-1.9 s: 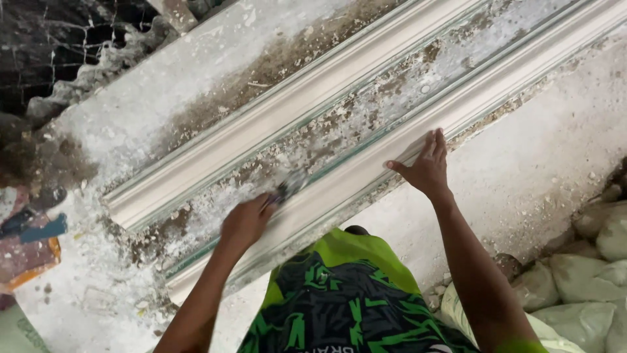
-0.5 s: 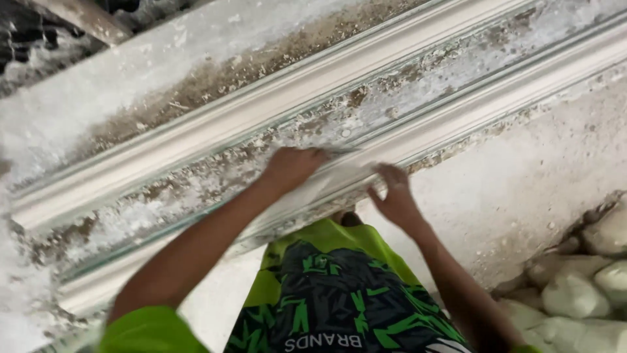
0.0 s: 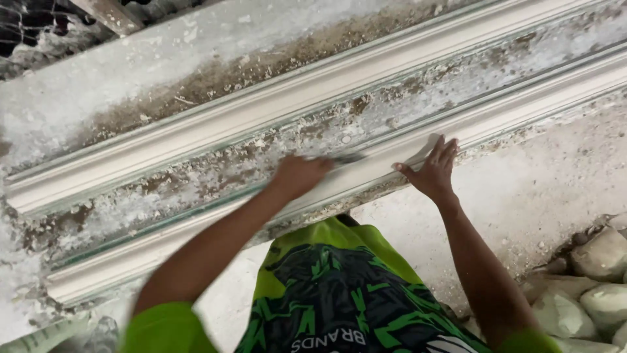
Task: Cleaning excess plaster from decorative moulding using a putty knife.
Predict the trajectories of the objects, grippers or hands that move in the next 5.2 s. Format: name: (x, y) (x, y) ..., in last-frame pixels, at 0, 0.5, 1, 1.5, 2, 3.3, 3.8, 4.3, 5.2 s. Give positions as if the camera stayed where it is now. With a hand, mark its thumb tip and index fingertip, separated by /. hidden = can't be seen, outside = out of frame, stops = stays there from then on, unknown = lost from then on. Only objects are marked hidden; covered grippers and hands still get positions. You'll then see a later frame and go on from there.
metal putty knife with purple and yellow handle: (336, 161) (304, 177) (264, 173) (362, 144) (299, 183) (389, 143) (400, 133) (361, 145) (407, 142)
left hand: (325, 169)/(329, 163) (283, 191)/(296, 178) (265, 183)/(266, 176) (359, 152)/(352, 158) (267, 201)/(285, 183) (375, 153)/(376, 153) (397, 141)/(391, 137) (356, 155)/(350, 149) (379, 156)/(399, 140)
right hand: (397, 168)/(447, 136) (401, 169)/(450, 137) (403, 166)/(453, 134) (403, 169)/(454, 136) (403, 171)/(454, 139) (402, 180)/(452, 148) (401, 176)/(452, 146) (403, 169)/(452, 141) (504, 139)/(549, 115)

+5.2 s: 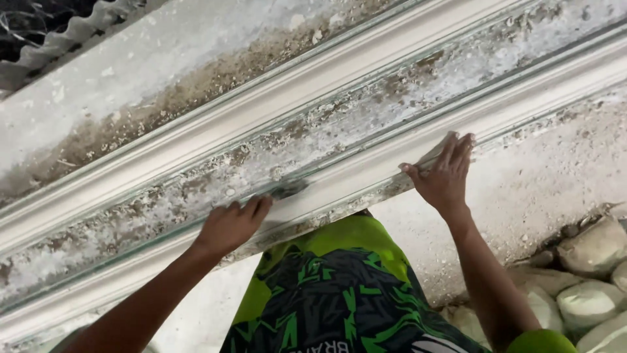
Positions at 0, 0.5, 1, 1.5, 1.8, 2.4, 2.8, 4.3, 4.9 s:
metal putty knife with purple and yellow handle: (279, 192) (293, 188) (354, 161) (424, 136) (344, 168) (411, 142) (355, 177) (435, 146) (356, 172)
left hand: (247, 213)/(266, 194) (259, 214)/(280, 188) (331, 177)/(339, 161) (405, 160)/(407, 142) (339, 176)/(342, 172) (407, 149)/(412, 133) (346, 192)/(350, 173) (416, 178)/(422, 156) (344, 187)/(350, 168)
right hand: (403, 169)/(456, 136) (404, 171)/(455, 137) (405, 171)/(457, 139) (406, 175)/(455, 143) (407, 180)/(457, 148) (408, 182)/(457, 148) (409, 184)/(459, 150) (402, 186)/(447, 153) (397, 184)/(443, 150)

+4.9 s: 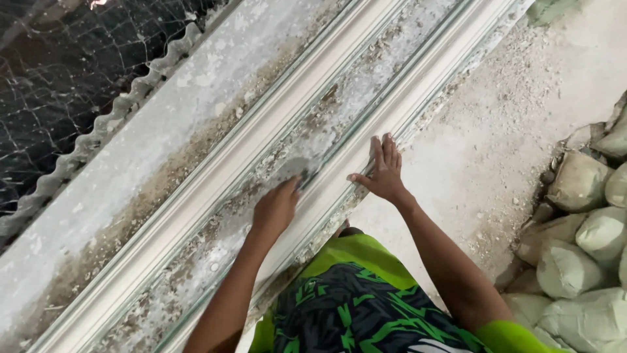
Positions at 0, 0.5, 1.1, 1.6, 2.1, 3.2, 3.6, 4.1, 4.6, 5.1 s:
metal putty knife with purple and yellow handle: (303, 178) (309, 173) (347, 125) (381, 125) (351, 166) (399, 111) (376, 114) (393, 93) (383, 118) (403, 92)
left hand: (297, 194)/(297, 177) (306, 188)/(301, 175) (336, 147)/(343, 125) (370, 148)/(377, 131) (335, 195)/(344, 171) (389, 135)/(393, 116) (376, 130)/(376, 116) (393, 98)/(386, 101) (383, 126)/(376, 122) (404, 102)/(401, 90)
right hand: (351, 179)/(376, 138) (351, 179)/(377, 138) (404, 140)/(418, 108) (410, 128)/(446, 86) (415, 131)/(447, 87) (409, 133)/(442, 89) (414, 133)/(444, 88) (406, 141)/(439, 99) (419, 137)/(447, 94) (453, 112)/(447, 103)

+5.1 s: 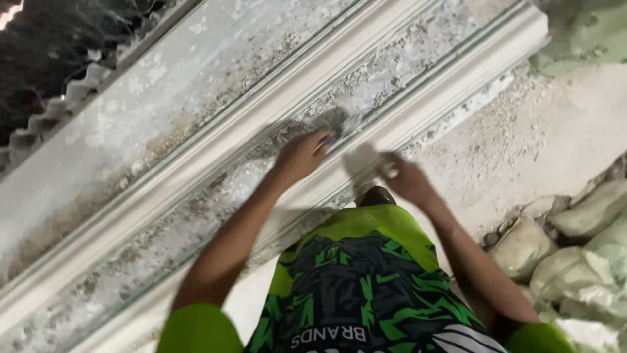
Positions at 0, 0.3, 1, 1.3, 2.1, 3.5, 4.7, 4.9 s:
metal putty knife with purple and yellow handle: (330, 137) (257, 192) (283, 191) (338, 157) (325, 165) (370, 140) (350, 149) (400, 103)
left hand: (327, 148)/(330, 133) (239, 207)/(247, 195) (267, 206)/(275, 187) (318, 173)/(330, 155) (307, 187)/(313, 169) (356, 160)/(359, 143) (345, 162)/(343, 148) (396, 114)/(395, 101)
right hand: (378, 171)/(382, 155) (391, 150)/(429, 119) (386, 152)/(433, 107) (386, 156)/(433, 112) (389, 156)/(432, 113) (386, 159)/(426, 111) (383, 165)/(424, 117) (379, 172)/(417, 127)

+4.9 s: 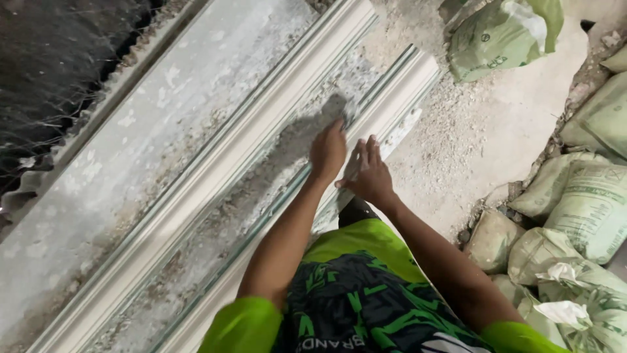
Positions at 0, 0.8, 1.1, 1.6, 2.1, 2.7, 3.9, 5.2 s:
metal putty knife with purple and yellow handle: (344, 122) (340, 170) (342, 167) (387, 124) (340, 167) (379, 129) (325, 172) (374, 112)
left hand: (342, 132)/(340, 120) (324, 195)/(328, 178) (330, 189)/(336, 172) (370, 143)/(379, 127) (327, 194)/(337, 169) (365, 148)/(372, 133) (319, 185)/(317, 170) (361, 119)/(371, 112)
right hand: (338, 190)/(365, 141) (404, 126)/(437, 100) (403, 131)/(435, 103) (401, 135)/(437, 103) (399, 136)/(438, 102) (401, 136)/(434, 102) (401, 138)/(435, 103) (398, 149)/(430, 114)

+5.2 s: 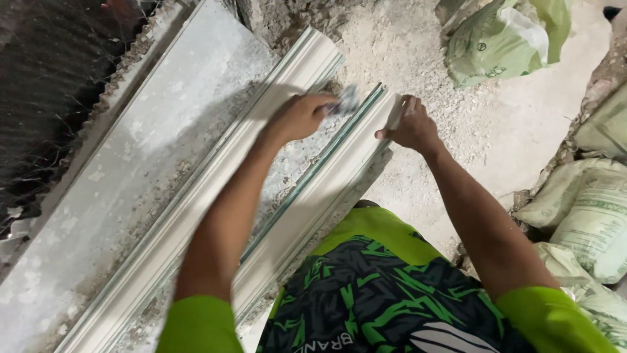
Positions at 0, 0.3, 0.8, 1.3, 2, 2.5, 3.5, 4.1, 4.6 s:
metal putty knife with purple and yellow handle: (336, 105) (323, 106) (269, 174) (262, 199) (272, 202) (272, 203) (295, 207) (287, 351) outside
left hand: (322, 115)/(334, 105) (316, 119)/(323, 118) (269, 188)/(257, 168) (273, 214)/(256, 206) (283, 215)/(265, 207) (282, 215)/(265, 209) (312, 226)/(294, 218) (299, 349)/(294, 351) outside
right hand: (374, 139)/(407, 96) (373, 137)/(406, 95) (373, 138)/(403, 96) (417, 104)/(407, 113) (431, 98)/(421, 111) (438, 110)/(426, 113) (333, 62)/(334, 60) (265, 307)/(267, 299) outside

